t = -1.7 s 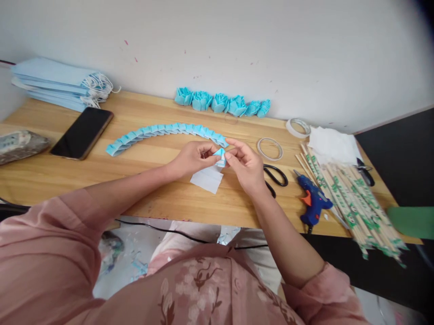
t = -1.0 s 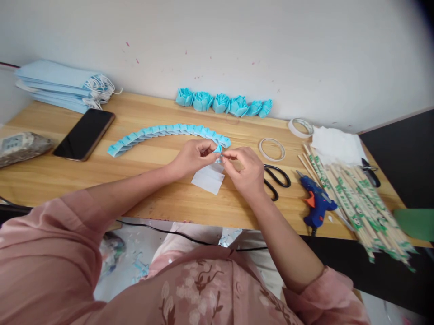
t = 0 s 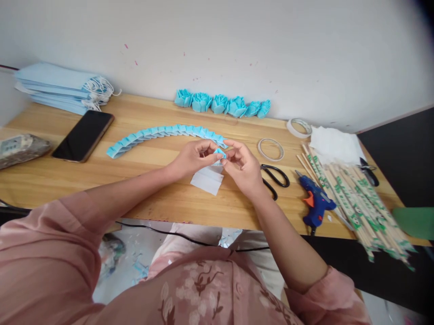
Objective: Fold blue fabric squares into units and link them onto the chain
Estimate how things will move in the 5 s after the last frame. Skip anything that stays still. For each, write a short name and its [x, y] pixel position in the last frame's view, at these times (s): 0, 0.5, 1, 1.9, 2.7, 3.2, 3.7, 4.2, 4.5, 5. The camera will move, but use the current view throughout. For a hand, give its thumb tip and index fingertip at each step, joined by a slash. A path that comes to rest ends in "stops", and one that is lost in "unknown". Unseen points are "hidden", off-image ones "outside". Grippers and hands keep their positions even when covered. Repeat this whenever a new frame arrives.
folded blue fabric petal: [220, 153] [217, 162] [219, 164] [219, 156] [220, 157] [219, 158] [221, 157] [222, 164] [227, 156] [224, 152]
right hand: [221, 160]/[223, 143] [220, 162]/[220, 145] [220, 159]/[221, 145] [230, 157]/[232, 164] [224, 161]/[225, 167] [226, 160]/[224, 166] unknown

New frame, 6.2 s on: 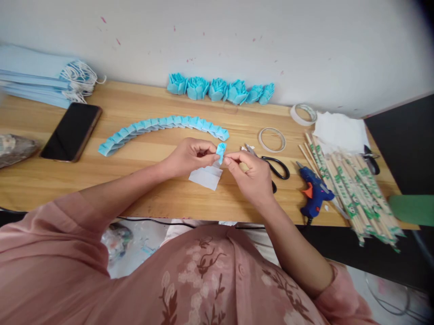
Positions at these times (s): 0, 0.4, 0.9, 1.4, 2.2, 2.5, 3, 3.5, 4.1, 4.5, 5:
left hand: [221, 160]/[211, 164] [222, 160]/[209, 164] [221, 157]/[209, 163] [223, 156]/[211, 163] [215, 154]/[211, 160] [220, 157]/[209, 164] [224, 157]/[211, 163] [220, 158]/[207, 162] [223, 151]/[212, 158] [224, 150]/[213, 160] [221, 162]/[211, 163]
right hand: [227, 160]/[223, 164] [229, 160]/[224, 165] [230, 158]/[227, 163] [230, 161]/[229, 163] [225, 166]/[216, 164] [230, 160]/[228, 145] [229, 157]/[227, 142] [231, 154]/[229, 142] [227, 156]/[226, 145] [229, 154]/[230, 143] [231, 151]/[229, 141]

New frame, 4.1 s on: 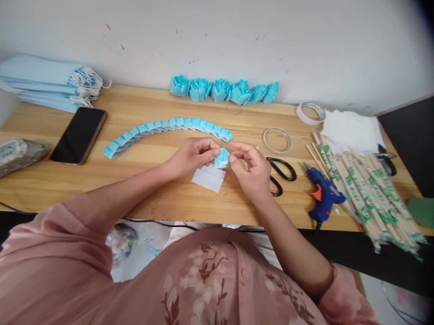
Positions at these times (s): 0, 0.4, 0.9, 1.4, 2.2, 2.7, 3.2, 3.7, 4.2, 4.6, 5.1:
folded blue fabric petal: [222, 158] [224, 156] [223, 159] [227, 158] [224, 151] [223, 149] [219, 151] [220, 152] [220, 154] [224, 150] [228, 155]
left hand: [226, 153]/[215, 160] [227, 152]/[216, 162] [224, 163]/[214, 165] [223, 163]/[215, 164] [223, 158]/[212, 163] stops
right hand: [230, 158]/[229, 146] [232, 155]/[233, 144] [234, 153]/[232, 142] [241, 147]/[235, 138] [230, 156]/[232, 138] [229, 158]/[225, 159] [226, 160]/[223, 161] [226, 160]/[222, 161] [229, 159]/[224, 161] [248, 153]/[240, 155] [278, 241]/[263, 245]

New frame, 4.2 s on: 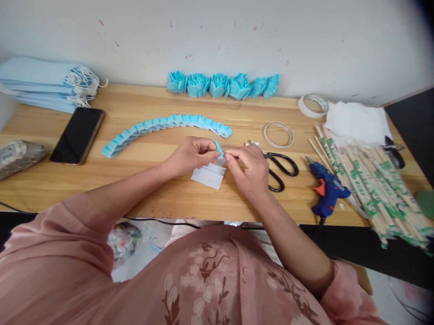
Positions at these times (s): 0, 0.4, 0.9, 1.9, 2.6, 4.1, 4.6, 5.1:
folded blue fabric petal: [219, 150] [223, 146] [227, 151] [260, 143] [260, 129] [235, 126] stops
left hand: [220, 155]/[213, 163] [219, 153]/[213, 159] [220, 155]/[213, 162] [221, 124]/[219, 131] [224, 119]/[223, 121] [226, 115]/[224, 117] [226, 114]/[223, 116] [229, 114]/[229, 111]
right hand: [228, 155]/[223, 158] [248, 149]/[240, 151] [281, 237]/[265, 242] [273, 145]/[269, 150] [270, 131]/[266, 136] [243, 127]/[242, 132] stops

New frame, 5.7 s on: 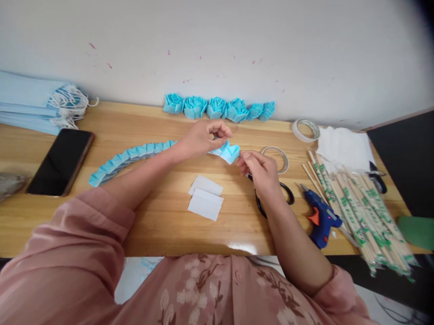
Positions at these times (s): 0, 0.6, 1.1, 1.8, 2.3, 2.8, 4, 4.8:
folded blue fabric petal: [231, 153] [232, 163] [237, 167] [234, 178] [234, 182] [227, 181] stops
chain of blue fabric petals: [159, 147] [162, 148] [166, 153] [164, 158] [165, 159] [158, 160] [146, 151] [145, 143]
left hand: [225, 141]/[227, 138] [228, 151]/[234, 150] [222, 170]/[215, 180] [224, 165]/[213, 174] [228, 170]/[214, 177] [219, 167]/[218, 178] [183, 146]/[191, 131] [201, 151]/[212, 145]
right hand: [242, 153]/[236, 160] [228, 158]/[230, 143] [233, 158]/[232, 140] [229, 163]/[226, 144] [224, 168]/[223, 145] [229, 165]/[227, 143] [231, 164]/[231, 145] [213, 182]/[212, 186]

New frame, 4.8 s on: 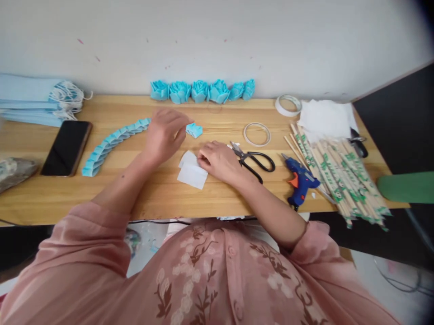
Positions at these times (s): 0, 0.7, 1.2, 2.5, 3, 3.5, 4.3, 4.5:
pale blue fabric square: [193, 176] [203, 140] [201, 138] [198, 131] [199, 130] [202, 135] [193, 132] [195, 135]
pale blue fabric square: [189, 160] [188, 172] stops
left hand: [186, 129]/[196, 123] [204, 149]/[201, 122] [201, 137]/[199, 142] [197, 132]/[198, 143] [203, 138]/[199, 145] [199, 140]/[194, 149] [199, 131]/[197, 142] [202, 134]/[199, 144]
right hand: [201, 158]/[201, 162] [210, 141]/[212, 128] [209, 137]/[217, 123] [211, 138]/[213, 138] [211, 136]/[214, 139] [207, 139]/[211, 123] [212, 145]/[201, 135] [209, 145]/[201, 145]

